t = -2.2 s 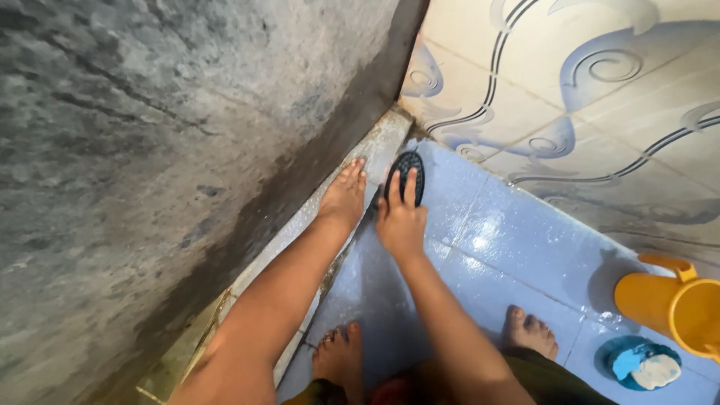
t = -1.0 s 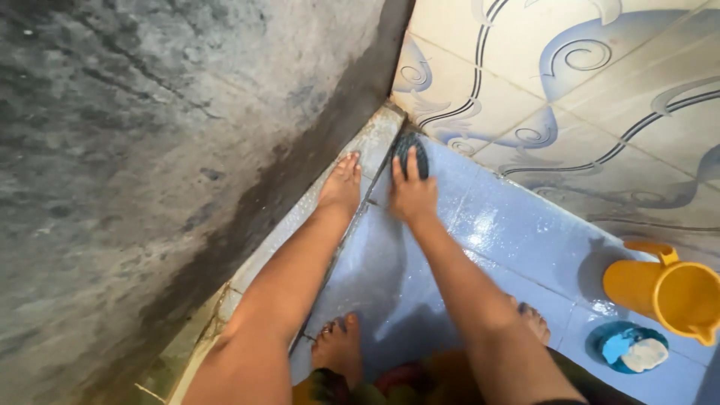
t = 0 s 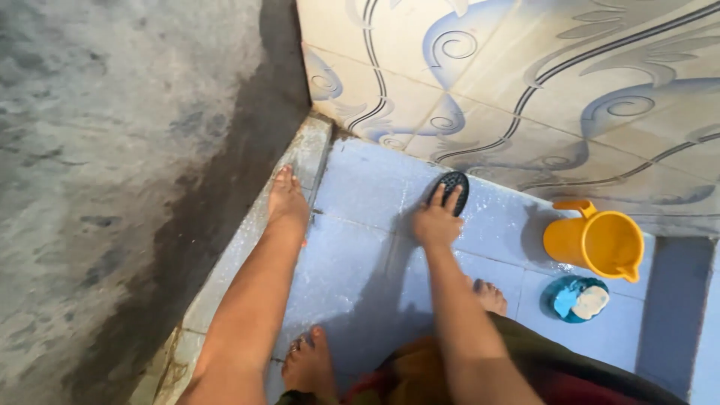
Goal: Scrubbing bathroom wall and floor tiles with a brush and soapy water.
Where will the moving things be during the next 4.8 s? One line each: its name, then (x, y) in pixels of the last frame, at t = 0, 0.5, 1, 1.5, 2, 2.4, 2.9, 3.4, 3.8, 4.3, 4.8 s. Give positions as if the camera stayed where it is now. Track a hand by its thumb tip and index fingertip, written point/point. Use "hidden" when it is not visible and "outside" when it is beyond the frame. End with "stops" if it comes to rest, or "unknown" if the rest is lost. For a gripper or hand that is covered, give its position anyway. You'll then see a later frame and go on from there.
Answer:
dark oval scrub brush: (449, 195) (429, 189) (360, 168) (493, 225) (377, 167) (358, 161) (346, 171) (337, 193) (325, 245) (334, 231) (335, 227)
left hand: (294, 247)/(293, 178) (302, 204)/(292, 179) (299, 207)/(290, 181) (299, 207)/(293, 177) (304, 207)/(295, 178) (305, 203)/(297, 176) (306, 194)/(299, 173) (310, 214)/(301, 177) (307, 206)/(299, 179) (304, 200)/(302, 174) (314, 217)/(307, 174)
right hand: (418, 207)/(434, 183) (413, 212)/(421, 183) (346, 189)/(355, 165) (459, 218)/(485, 204) (370, 201)/(365, 170) (339, 181)/(354, 152) (334, 204)/(332, 174) (328, 225)/(325, 194) (321, 272)/(315, 237) (328, 254)/(322, 221) (328, 251)/(325, 215)

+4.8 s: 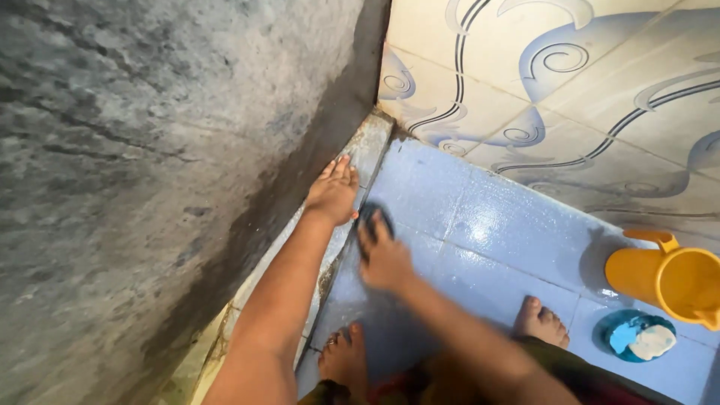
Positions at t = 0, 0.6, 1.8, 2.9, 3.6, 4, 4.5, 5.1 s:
dark oval scrub brush: (375, 228) (368, 247) (374, 225) (383, 216) (382, 226) (380, 222) (391, 204) (375, 230)
left hand: (355, 216)/(351, 171) (351, 212)/(353, 168) (344, 222)/(361, 179) (338, 218)/(365, 181) (345, 228)/(365, 177) (340, 233)/(363, 181) (345, 227)/(364, 179) (354, 205)/(365, 172)
right hand: (366, 252)/(365, 215) (360, 273)/(356, 233) (358, 244)/(368, 214) (370, 239)/(373, 204) (372, 255)/(368, 217) (371, 249)/(370, 212) (379, 234)/(378, 197) (371, 256)/(367, 219)

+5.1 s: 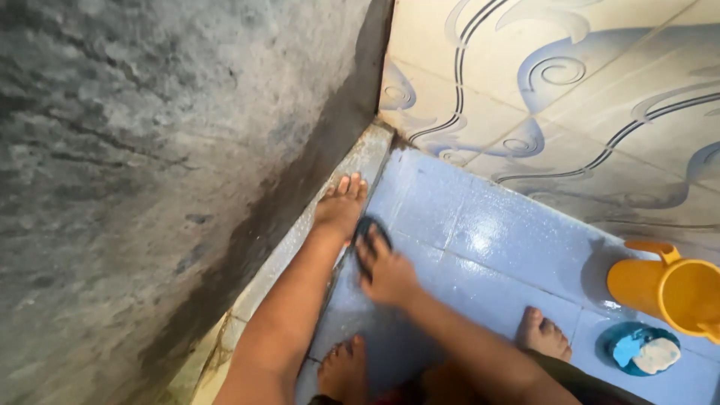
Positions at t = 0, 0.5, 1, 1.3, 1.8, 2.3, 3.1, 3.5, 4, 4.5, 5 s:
dark oval scrub brush: (371, 245) (382, 224) (393, 195) (373, 241) (363, 272) (362, 272) (395, 194) (375, 256) (360, 265) (354, 269) (368, 232)
left hand: (351, 219)/(363, 186) (342, 234)/(362, 190) (349, 218)/(364, 190) (351, 220)/(364, 190) (348, 222)/(366, 185) (343, 240)/(363, 188) (342, 226)/(365, 181) (341, 219)/(348, 200) (329, 255)/(352, 218) (324, 255)/(352, 213) (326, 254)/(352, 211)
right hand: (367, 272)/(364, 234) (362, 253)/(372, 212) (370, 233)/(383, 188) (353, 277)/(367, 231) (346, 298)/(357, 252) (346, 302)/(357, 256) (366, 231)/(381, 188) (352, 290)/(360, 247) (346, 272)/(373, 241) (342, 278)/(365, 240) (352, 248)/(374, 211)

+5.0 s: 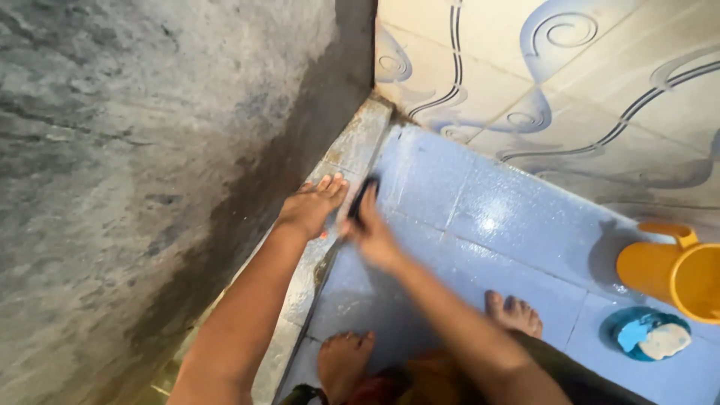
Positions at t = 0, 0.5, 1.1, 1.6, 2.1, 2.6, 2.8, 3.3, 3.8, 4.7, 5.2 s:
dark oval scrub brush: (362, 202) (365, 186) (369, 190) (393, 154) (395, 150) (385, 185) (404, 138) (432, 150) (481, 170) (376, 123) (356, 141)
left hand: (319, 225)/(346, 180) (318, 224)/(346, 178) (316, 222)/(344, 178) (314, 222)/(344, 177) (335, 197)/(344, 177) (337, 196)/(347, 177) (334, 196)/(350, 176) (336, 195)/(350, 175) (332, 200)/(353, 176) (306, 249)/(323, 218) (277, 261)/(294, 225)
right hand: (346, 219)/(369, 180) (352, 206)/(371, 166) (355, 206)/(374, 166) (373, 194)/(382, 156) (376, 183)/(382, 147) (368, 212)/(376, 176) (387, 166)/(395, 131) (407, 164)/(432, 138) (449, 183)/(476, 158) (352, 161)/(360, 126) (338, 184)/(337, 149)

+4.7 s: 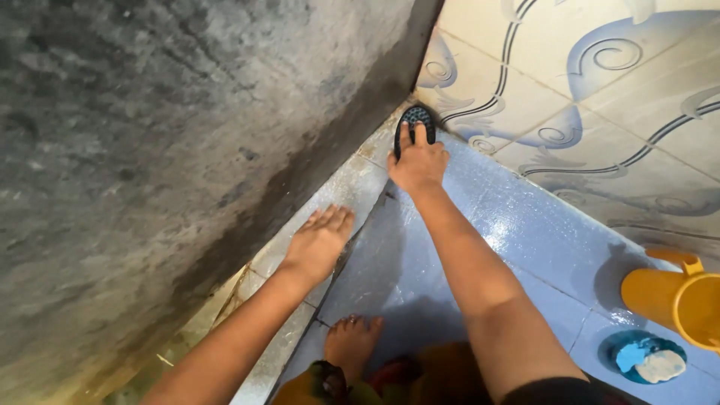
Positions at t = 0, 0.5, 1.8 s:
dark oval scrub brush: (415, 133) (394, 146) (390, 141)
left hand: (328, 241)/(349, 214) (300, 248)/(322, 216) (264, 248)/(287, 215)
right hand: (385, 165)/(399, 133) (369, 184)/(374, 151) (363, 176)/(368, 144)

